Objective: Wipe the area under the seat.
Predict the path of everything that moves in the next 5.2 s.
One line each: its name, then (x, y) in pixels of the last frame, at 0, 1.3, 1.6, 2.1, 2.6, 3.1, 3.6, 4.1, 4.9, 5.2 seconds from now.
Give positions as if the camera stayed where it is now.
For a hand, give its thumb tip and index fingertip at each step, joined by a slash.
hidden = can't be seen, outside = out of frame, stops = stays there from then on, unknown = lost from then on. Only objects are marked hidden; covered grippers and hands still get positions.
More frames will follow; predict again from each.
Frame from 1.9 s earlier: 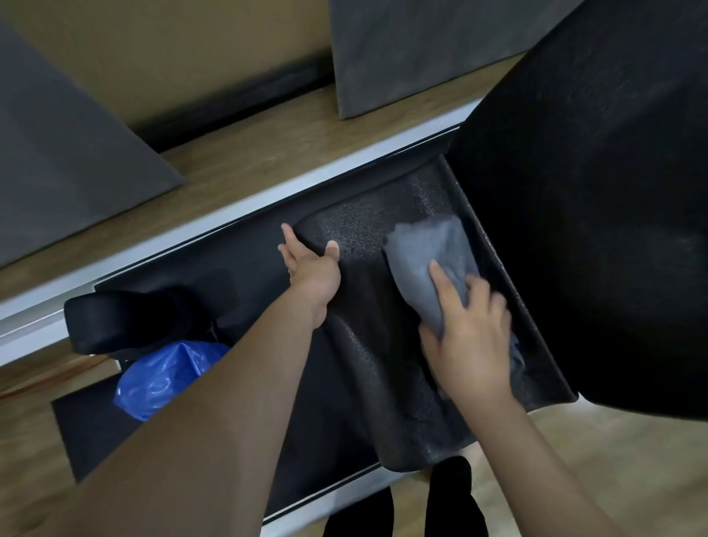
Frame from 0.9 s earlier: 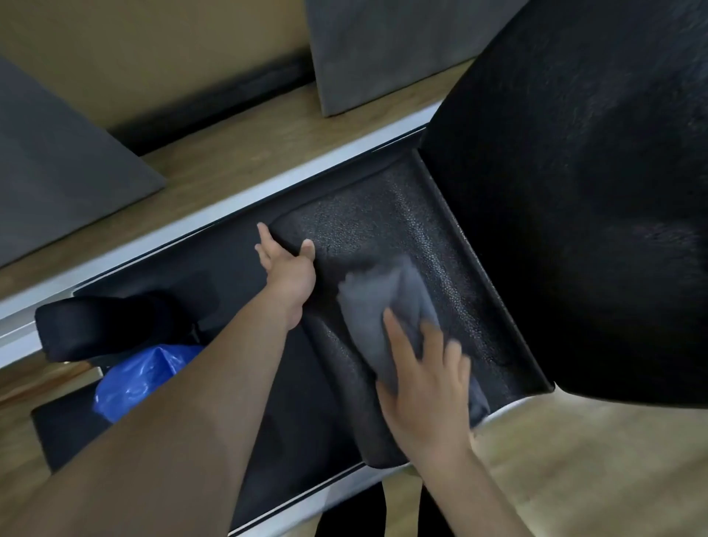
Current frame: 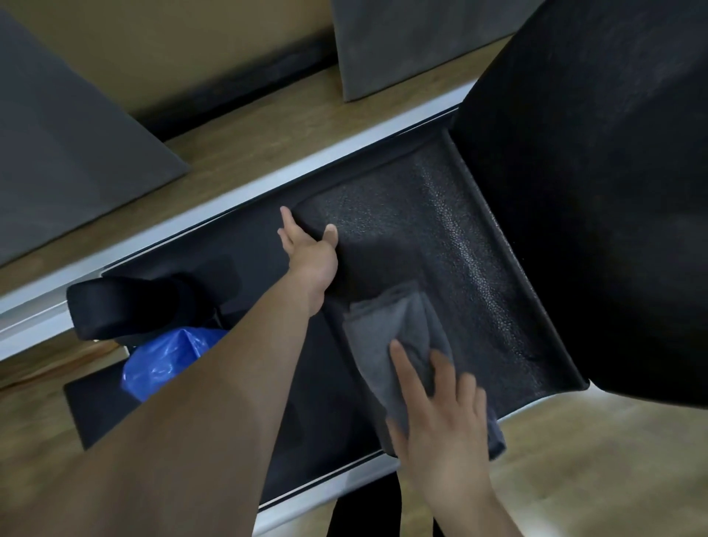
gray towel: (409, 363) (360, 236) (359, 317) (333, 248) (395, 426) (324, 288) (405, 333) (430, 276) (445, 234) (507, 357)
left hand: (328, 225)/(281, 209) (270, 182)/(295, 205) (271, 170)/(288, 204) (284, 184)/(281, 209) (294, 183)/(276, 201) (287, 180)/(272, 202) (304, 220)/(282, 208) (327, 224)/(287, 215) (338, 222)/(288, 219) (338, 222)/(288, 220)
right hand: (393, 410)/(400, 345) (356, 268)/(347, 214) (363, 353)/(337, 306) (313, 263)/(291, 240) (377, 443)/(357, 426) (316, 308)/(291, 278) (412, 367)/(398, 309) (419, 309)/(426, 249) (434, 265)/(442, 207) (486, 394)/(503, 334)

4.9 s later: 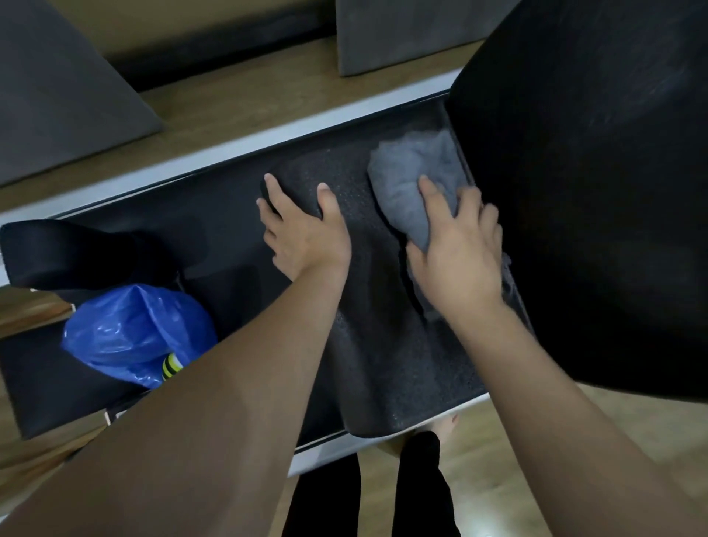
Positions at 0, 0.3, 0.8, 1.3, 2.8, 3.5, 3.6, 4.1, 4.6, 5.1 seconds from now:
gray towel: (429, 208) (478, 340) (440, 226) (563, 395) outside outside outside outside outside outside
left hand: (318, 185)/(265, 178) (319, 185)/(265, 178) (321, 183)/(267, 177) (433, 269)/(396, 204) (503, 330)/(451, 260) (625, 317)/(648, 254) outside outside outside outside
right hand: (415, 240)/(429, 179) (454, 376)/(477, 316) (428, 257)/(439, 198) (558, 415)/(536, 358) outside outside outside outside unknown

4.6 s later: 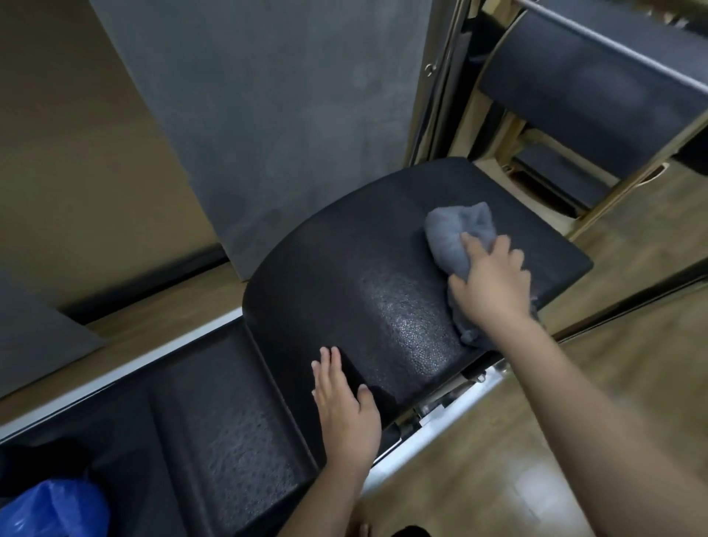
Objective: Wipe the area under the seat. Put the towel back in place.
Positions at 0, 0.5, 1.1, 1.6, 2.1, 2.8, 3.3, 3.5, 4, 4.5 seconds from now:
gray towel: (470, 264) (485, 236) (356, 241) (456, 184) (422, 281) (459, 345) outside outside (440, 498) (372, 442)
left hand: (359, 385)/(334, 348) (437, 312)/(401, 294) (436, 321)/(404, 299) (438, 324)/(410, 302) (418, 324)/(398, 297) (449, 317)/(423, 313) outside outside (437, 505)/(417, 501) (369, 442)/(349, 433)
right hand: (453, 277)/(469, 235) (481, 243)/(484, 207) (355, 249)/(335, 215) (444, 191)/(447, 162) (420, 313)/(403, 267) (480, 382)/(463, 286) outside outside (438, 489)/(437, 475) (367, 426)/(364, 412)

